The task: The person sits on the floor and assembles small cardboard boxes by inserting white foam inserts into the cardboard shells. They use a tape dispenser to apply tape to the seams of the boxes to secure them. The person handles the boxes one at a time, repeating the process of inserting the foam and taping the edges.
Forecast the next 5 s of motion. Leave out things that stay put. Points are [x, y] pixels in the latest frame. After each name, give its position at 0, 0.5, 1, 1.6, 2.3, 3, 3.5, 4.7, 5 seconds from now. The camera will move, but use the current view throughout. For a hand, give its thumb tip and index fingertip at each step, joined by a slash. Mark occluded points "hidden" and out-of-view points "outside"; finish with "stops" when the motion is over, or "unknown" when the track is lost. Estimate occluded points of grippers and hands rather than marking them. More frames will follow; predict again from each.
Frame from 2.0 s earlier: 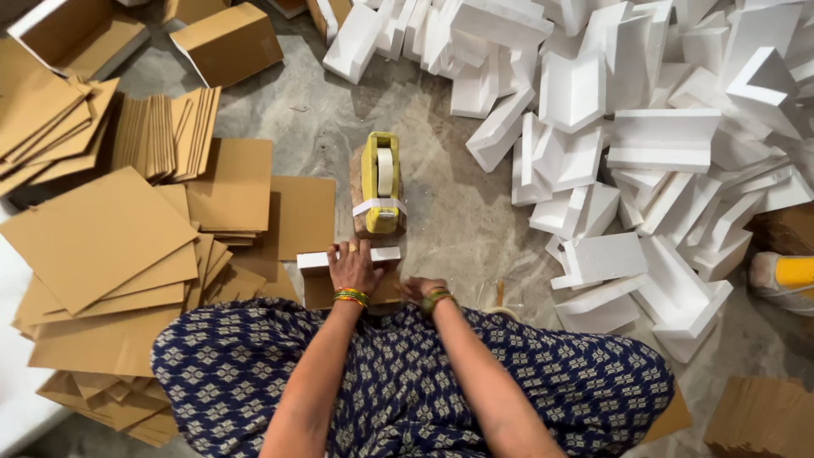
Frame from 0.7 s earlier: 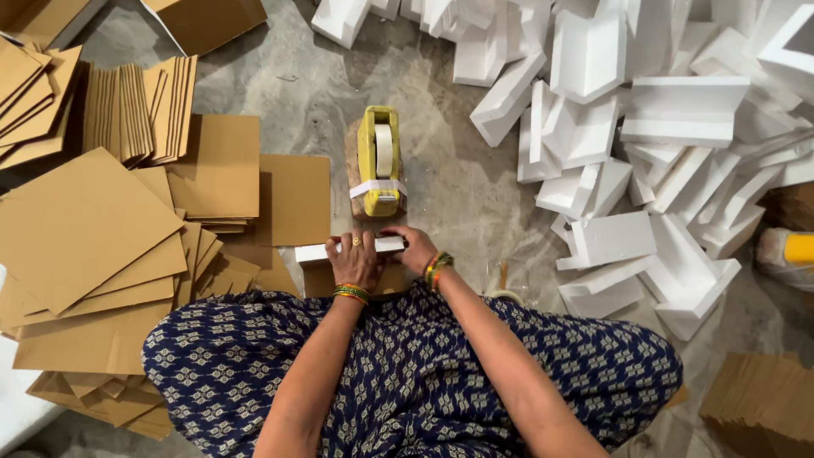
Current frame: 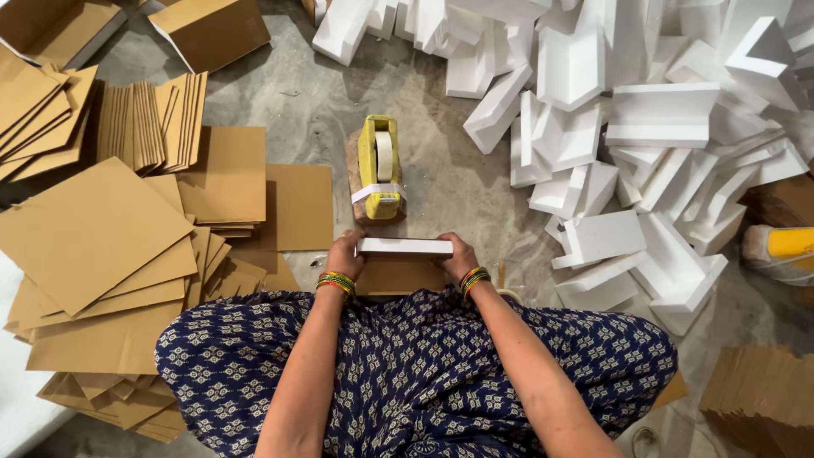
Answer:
cardboard-covered foam corner piece: [403, 262] [406, 259] [413, 258] [413, 259] [414, 261] [413, 261] [411, 262] [402, 259] [422, 239]
left hand: [362, 256]/[368, 234] [365, 253]/[373, 230] [363, 255]/[373, 231] [367, 254]/[376, 233] [364, 258]/[375, 235] [383, 258]/[374, 237] [382, 262]/[373, 241] [399, 277]/[373, 239] [394, 249]/[384, 230]
right hand: [438, 258]/[442, 238] [397, 182]/[399, 183] [384, 273]/[387, 263] [389, 272]/[393, 270] [380, 286]/[380, 291] [399, 273]/[396, 277] [384, 224]/[387, 224] [403, 260]/[407, 236] [438, 237]/[449, 222]

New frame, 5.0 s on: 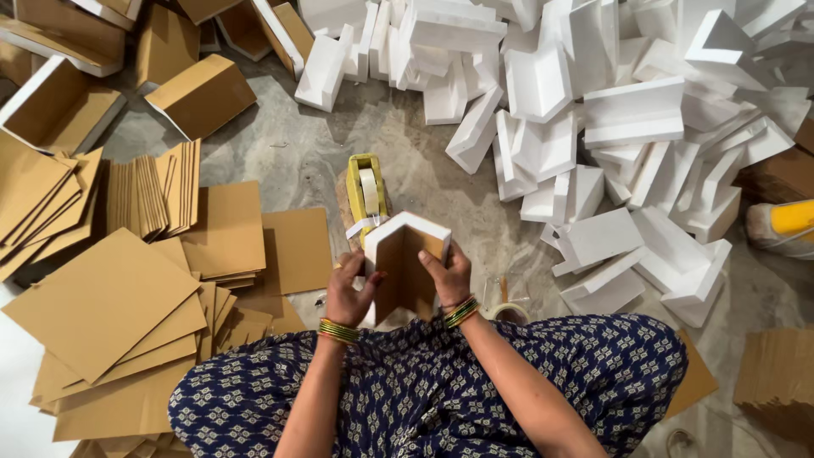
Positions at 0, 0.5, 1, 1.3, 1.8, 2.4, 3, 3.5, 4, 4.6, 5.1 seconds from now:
cardboard-covered foam corner piece: [406, 261] [361, 303] [363, 297] [361, 298] [363, 304] [364, 305] [363, 301] [395, 299] [393, 301] [405, 302] [406, 299]
left hand: [380, 276]/[368, 259] [383, 286]/[386, 270] [380, 296]/[382, 275] [387, 299]/[383, 275] [389, 297]/[376, 277] [391, 297]/[377, 280] [379, 297]/[377, 279] [359, 301]/[359, 282] [360, 301]/[366, 279] stops
right hand: [422, 256]/[430, 240] [374, 219]/[376, 222] [406, 316]/[403, 309] [395, 306]/[398, 299] [419, 276]/[420, 270] [390, 272]/[394, 269] [389, 302]/[393, 284] [448, 279]/[427, 270] [369, 224]/[372, 224] [371, 308]/[369, 306] [384, 277]/[388, 273]

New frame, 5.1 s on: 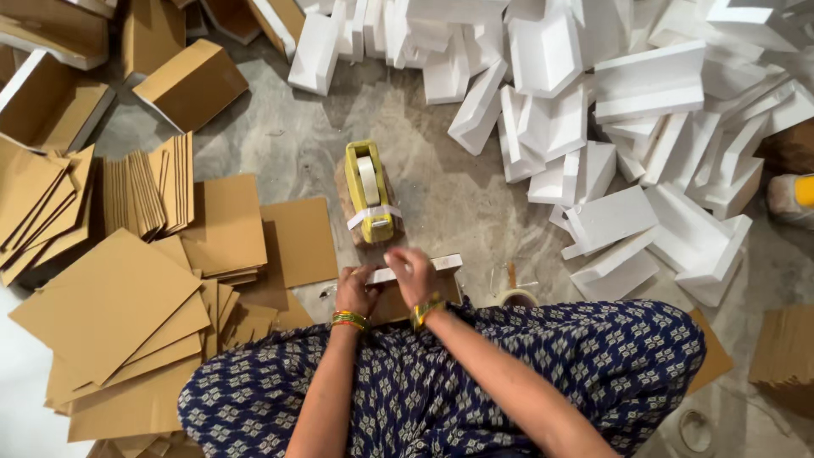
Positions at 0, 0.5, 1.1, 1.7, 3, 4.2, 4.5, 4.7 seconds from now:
white L-shaped foam insert: [551, 123] [551, 123] [551, 123] [551, 123] [557, 119] [500, 210] [496, 212] [433, 286]
large brown cardboard sheet: [106, 305] [106, 305] [106, 305] [106, 305] [106, 305] [105, 319] [143, 260] [306, 273]
left hand: [374, 291]/[375, 268] [380, 275]/[368, 261] [392, 286]/[385, 274] [363, 296]/[333, 263] [325, 277]/[317, 264] [174, 289]/[155, 285] [71, 277]/[79, 276] [214, 254]/[226, 259]
right hand: [391, 262]/[395, 258] [371, 259]/[384, 252] [396, 252]/[397, 255] [441, 258]/[426, 235] [544, 137]/[561, 134] [540, 233]/[561, 206] [540, 242]/[545, 210] [494, 266]/[494, 233]

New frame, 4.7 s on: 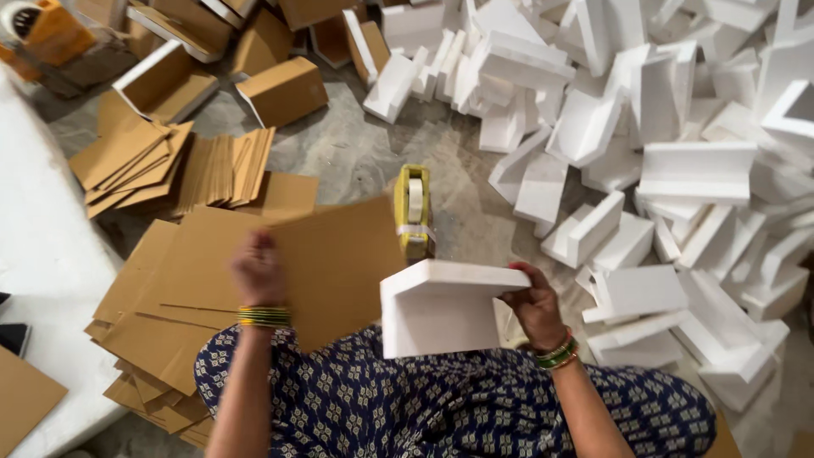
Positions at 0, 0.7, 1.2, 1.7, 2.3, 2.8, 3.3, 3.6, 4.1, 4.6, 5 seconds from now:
white L-shaped foam insert: [445, 305] [434, 317] [436, 334] [430, 320] [410, 284] [411, 284] [411, 281] [409, 279] [413, 281] [408, 263] [404, 263]
large brown cardboard sheet: [333, 270] [391, 271] [415, 282] [428, 273] [406, 254] [406, 257] [405, 254] [402, 252] [406, 253] hidden hidden
small brown cardboard sheet: [335, 240] [335, 240] [335, 240] [335, 240] [335, 240] [335, 240] [332, 233] [331, 232] [302, 205] [393, 295] [404, 289]
left hand: [264, 230]/[272, 238] [335, 262]/[341, 267] [381, 300]/[398, 299] [400, 318]/[399, 289] [385, 283]/[366, 264] [358, 284]/[337, 254] [329, 262]/[328, 244] [335, 269]/[336, 239] [273, 235]/[273, 237] [363, 289]/[362, 282] [378, 295]/[375, 279]
right hand: [507, 298]/[512, 267] [486, 298]/[487, 268] [480, 312]/[477, 282] [474, 305]/[479, 274] [443, 262]/[429, 252] [437, 270]/[432, 253] stops

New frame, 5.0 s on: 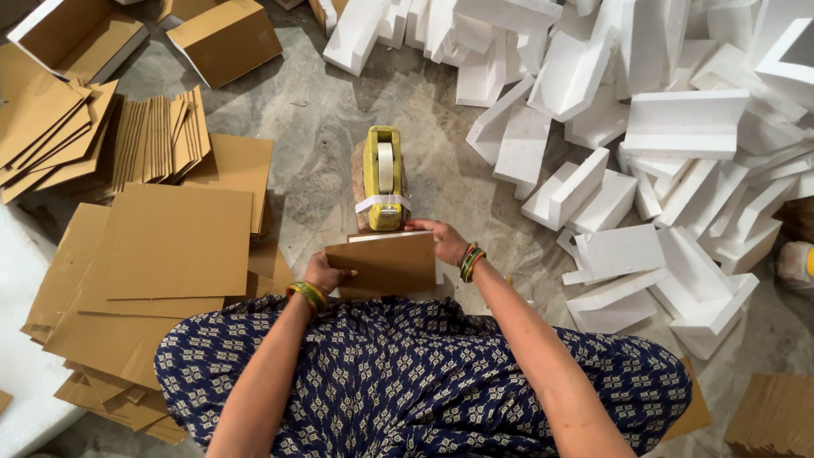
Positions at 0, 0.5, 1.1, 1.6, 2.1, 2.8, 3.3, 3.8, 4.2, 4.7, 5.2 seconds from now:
white L-shaped foam insert: [382, 237] [363, 236] [387, 240] [389, 241] [384, 238] [393, 244] [360, 250] [345, 257] [360, 259] stops
small brown cardboard sheet: [383, 265] [389, 257] [387, 264] [388, 266] [384, 263] [389, 269] [363, 274] [360, 287] stops
left hand: [355, 271]/[351, 254] [357, 265]/[349, 249] [368, 261]/[354, 223] [314, 211]/[317, 202] [350, 223]/[343, 212] [359, 228]/[352, 226] [376, 252]/[381, 233] [377, 265]/[380, 248] [381, 265]/[382, 247] [398, 276]/[376, 251] [396, 273]/[376, 252]
right hand: [416, 245]/[405, 226] [419, 251]/[425, 225] [430, 247]/[423, 231] [426, 252]/[417, 232] [404, 247]/[418, 213] [435, 221]/[424, 230] [430, 217]/[422, 218] [399, 258]/[399, 256] [399, 281]/[405, 274] [409, 283]/[434, 266] [389, 229]/[391, 230]

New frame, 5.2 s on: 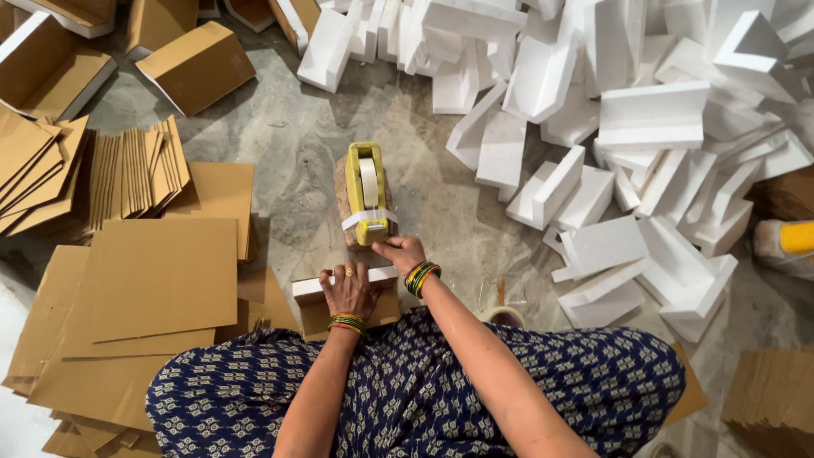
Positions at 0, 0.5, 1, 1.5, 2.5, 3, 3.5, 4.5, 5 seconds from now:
white L-shaped foam insert: [345, 280] [348, 277] [348, 276] [397, 269] [403, 273] [406, 274] [405, 274] [417, 320] [396, 291]
large brown cardboard sheet: hidden hidden hidden hidden hidden hidden hidden [418, 297] [392, 278]
small brown cardboard sheet: [348, 309] [352, 303] [351, 303] [395, 298] [403, 296] [407, 299] [399, 304] hidden hidden
left hand: [384, 289]/[362, 270] [383, 286]/[364, 271] [355, 290]/[357, 265] [359, 282]/[359, 259] [360, 286]/[363, 264] [368, 291]/[366, 268] [362, 289]/[363, 271] [386, 308]/[406, 297] [374, 289]/[384, 269]
right hand: [375, 245]/[377, 245] [398, 266]/[395, 266] [389, 285]/[387, 270] [446, 279]/[436, 268] [373, 313]/[372, 303] [385, 307]/[389, 296] [372, 250]/[375, 252] [394, 273]/[395, 267] [395, 295]/[392, 264]

